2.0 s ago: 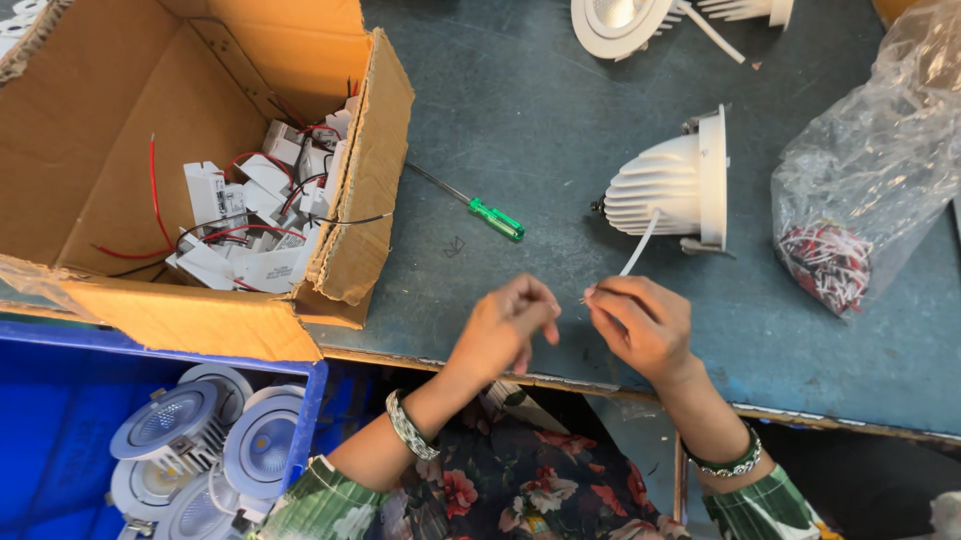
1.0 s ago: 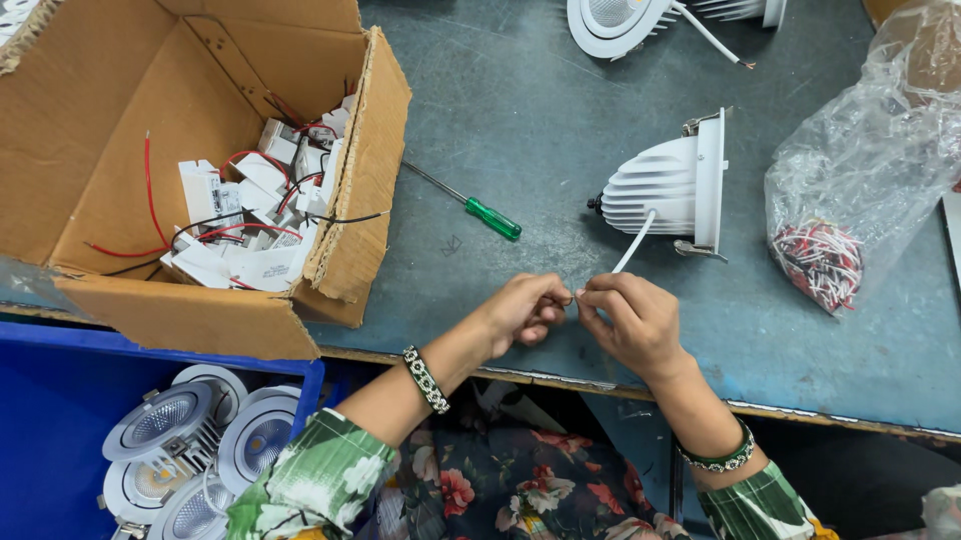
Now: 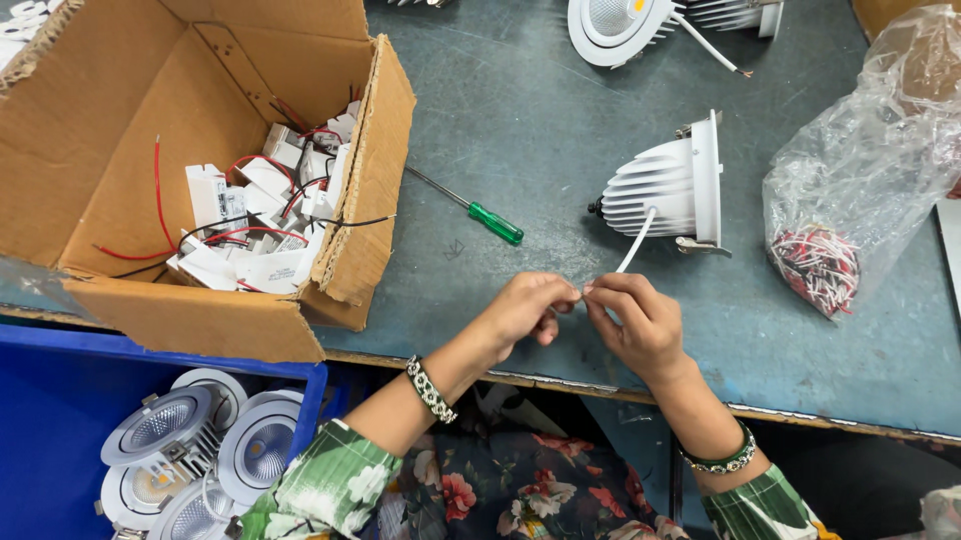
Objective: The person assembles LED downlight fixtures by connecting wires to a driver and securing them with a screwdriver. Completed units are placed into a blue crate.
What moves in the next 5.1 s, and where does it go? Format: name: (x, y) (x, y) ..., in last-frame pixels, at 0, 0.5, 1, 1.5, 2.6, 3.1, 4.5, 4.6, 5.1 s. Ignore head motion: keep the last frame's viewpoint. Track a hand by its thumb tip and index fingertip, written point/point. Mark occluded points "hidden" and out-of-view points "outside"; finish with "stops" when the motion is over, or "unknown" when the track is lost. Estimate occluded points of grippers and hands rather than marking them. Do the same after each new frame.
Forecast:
white finned LED downlight: (667, 186) (670, 183) (670, 185) (675, 197) (665, 190) (667, 197) (665, 211) (665, 202) (678, 195)
left hand: (573, 289)/(570, 305) (570, 302)/(571, 285) (570, 282)/(562, 308) (585, 303)/(575, 293) (560, 315)/(547, 303) (573, 303)/(574, 317) (245, 186)/(243, 179) (239, 188)/(241, 173) (273, 218)/(206, 158)
right hand: (589, 295)/(595, 291) (590, 293)/(596, 288) (589, 294)/(594, 290) (602, 299)/(601, 288) (605, 293)/(605, 292) (597, 303)/(596, 296) (621, 293)/(629, 288) stops

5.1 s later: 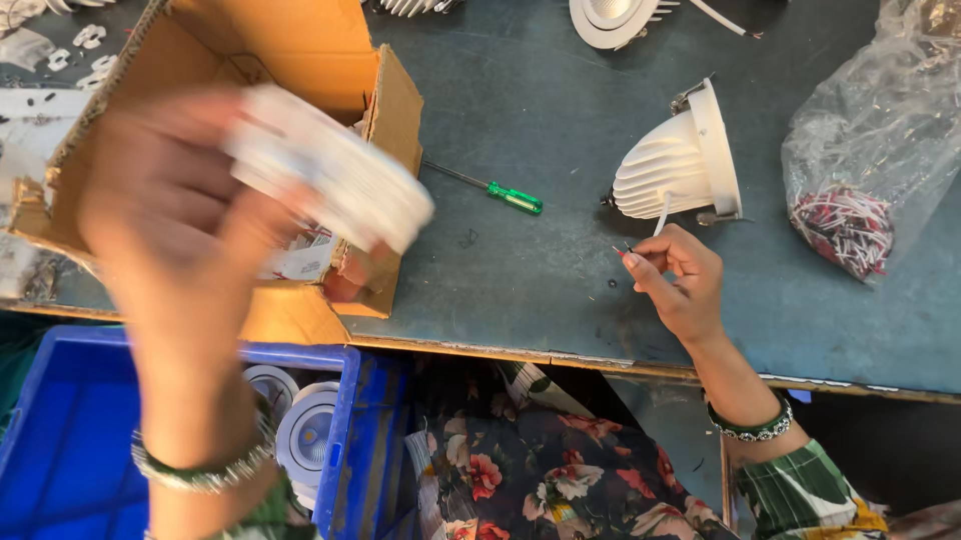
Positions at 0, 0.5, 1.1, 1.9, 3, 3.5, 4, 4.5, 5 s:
white finned LED downlight: (680, 162) (680, 152) (679, 152) (683, 189) (670, 182) (671, 185) (672, 191) (680, 195) (680, 197)
green-handled screwdriver: (490, 187) (490, 187) (512, 154) (496, 250) (514, 263) (518, 266) stops
small white LED driver with wires: (330, 168) (548, 293) stops
left hand: (289, 198)/(234, 152) (527, 255)/(520, 220) (510, 182)/(503, 159) (510, 257)/(518, 245) (536, 272)/(520, 252) (540, 270)/(530, 254) (548, 266)/(537, 255) stops
right hand: (630, 257)/(636, 259) (632, 261)/(637, 255) (617, 260)/(619, 255) (593, 283)/(593, 286) (575, 288)/(578, 281) (577, 290)/(578, 284) (573, 294)/(575, 290) stops

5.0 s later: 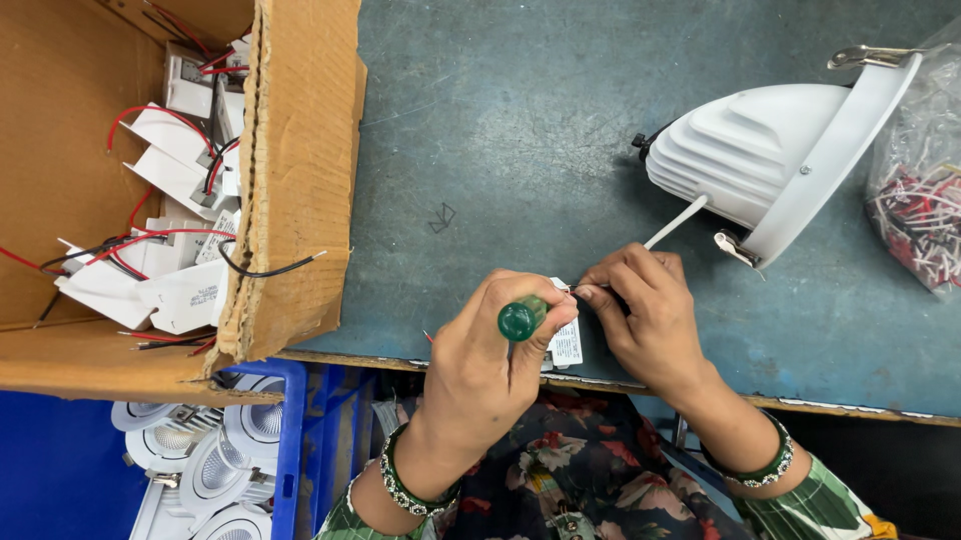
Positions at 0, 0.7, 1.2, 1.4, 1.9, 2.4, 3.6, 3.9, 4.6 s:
white finned LED downlight: (776, 154) (777, 163) (780, 162) (777, 163) (785, 167) (789, 160) (791, 178) (790, 179) (773, 188)
green-handled screwdriver: (532, 310) (532, 311) (537, 312) (541, 319) (533, 314) (507, 314) (524, 336) stops
left hand: (571, 311)/(547, 286) (567, 307)/(544, 287) (573, 307)/(550, 290) (576, 311)/(556, 290) (564, 314)/(548, 290) (543, 317)/(539, 296) (565, 340)/(543, 309) stops
right hand: (586, 287)/(588, 283) (582, 291)/(586, 287) (585, 288)/(587, 286) (582, 290)/(584, 288) (580, 297)/(586, 292) (582, 293)/(584, 285) (592, 314)/(595, 302) (596, 318)/(599, 306) (596, 317)/(587, 302)

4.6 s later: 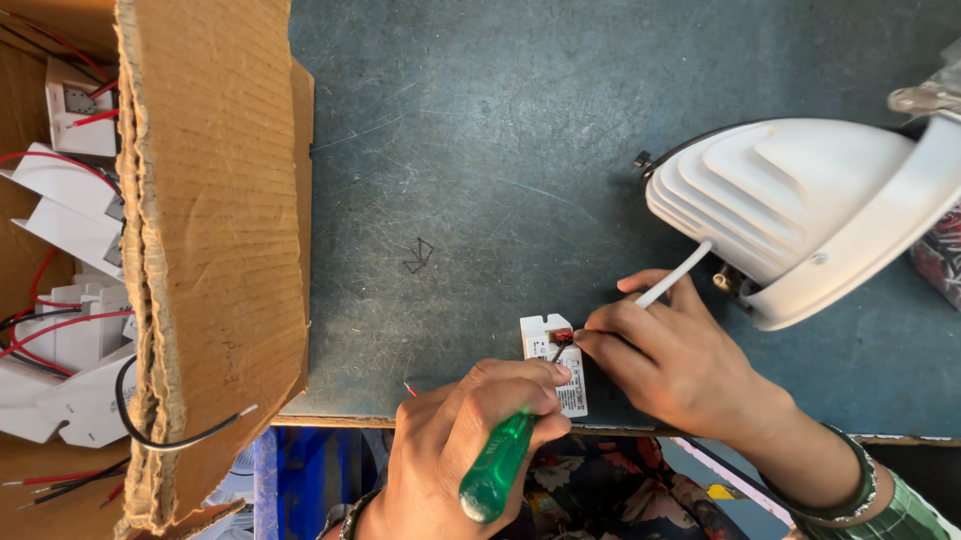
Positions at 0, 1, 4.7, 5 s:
white finned LED downlight: (803, 207) (769, 194) hidden hidden
green-handled screwdriver: (517, 424) (463, 366) outside outside
left hand: (570, 418)/(537, 392) (527, 400)/(504, 383) outside (324, 465)/(301, 458)
right hand: (595, 354)/(585, 338) (616, 351)/(614, 335) (718, 291)/(727, 287) (801, 305)/(785, 319)

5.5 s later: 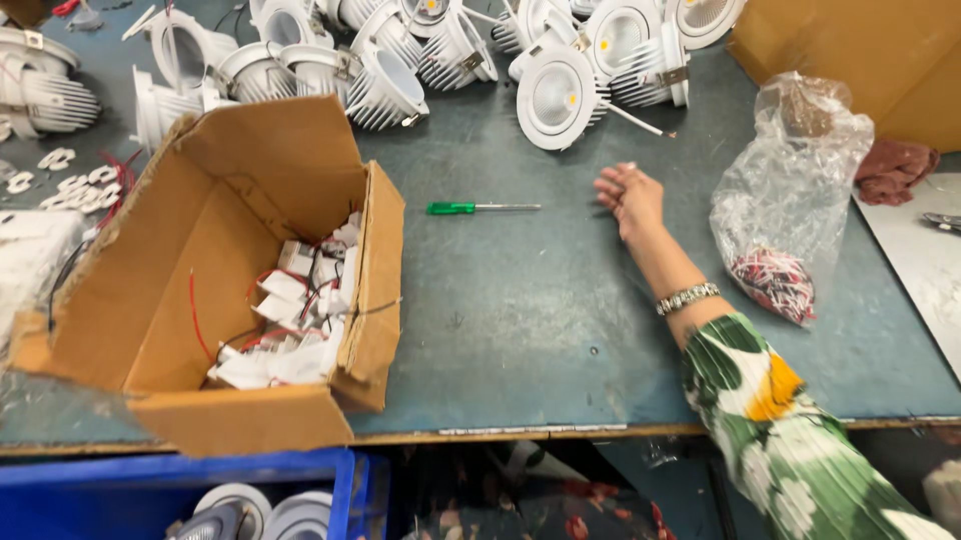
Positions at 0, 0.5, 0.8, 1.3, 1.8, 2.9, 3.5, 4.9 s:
white finned LED downlight: (560, 98) (583, 132) (628, 212) (643, 286) (646, 287) (630, 284) (603, 291) (595, 288)
left hand: (378, 505)/(365, 495) (378, 509)/(366, 501) (370, 518)/(357, 512) (495, 420)/(486, 403) (521, 344)/(516, 337) (508, 343)/(508, 342) (489, 351)/(492, 351) (496, 366)/(493, 370)
right hand: (627, 160)/(613, 162) (648, 113)/(636, 123) (649, 180)/(646, 191) (531, 343)/(525, 330) (536, 341)/(536, 327) (519, 339)/(513, 332) (525, 340)/(524, 339) (513, 364)/(516, 362)

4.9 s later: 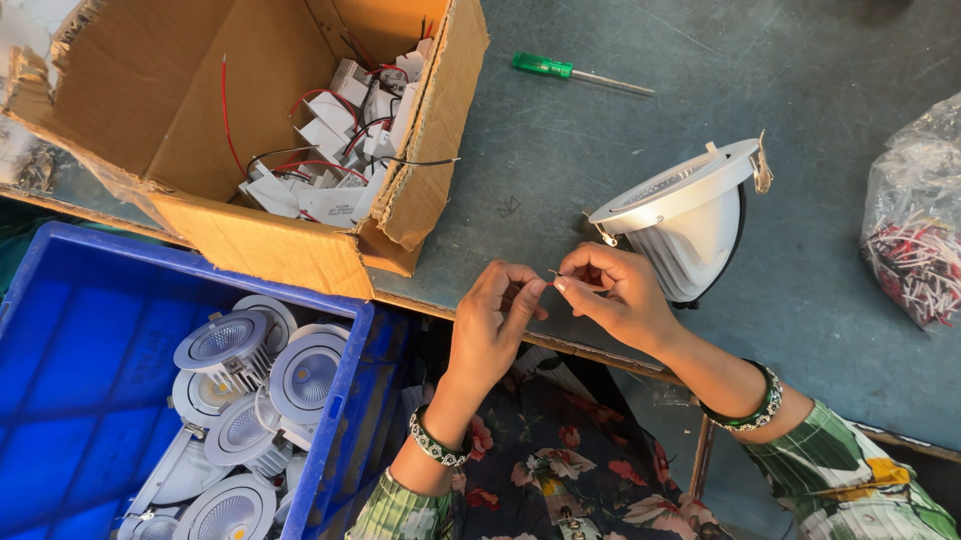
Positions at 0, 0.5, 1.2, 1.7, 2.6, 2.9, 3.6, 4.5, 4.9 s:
white finned LED downlight: (683, 218) (681, 215) (685, 214) (686, 215) (723, 229) (733, 227) (733, 226) (741, 228) (743, 229)
left hand: (540, 284)/(535, 287) (534, 293)/(532, 297) (530, 302)/(519, 285) (539, 292)/(529, 286) (541, 295)/(547, 313) (541, 309)/(522, 286) (558, 291)/(560, 301) (556, 294)/(551, 291) (561, 297)/(558, 289)
right hand: (559, 286)/(563, 284) (559, 292)/(561, 290) (562, 288)/(563, 286) (557, 291)/(559, 290) (563, 298)/(568, 296) (570, 288)/(573, 281) (571, 290)/(579, 288) (580, 289)/(582, 278) (581, 287)/(583, 276)

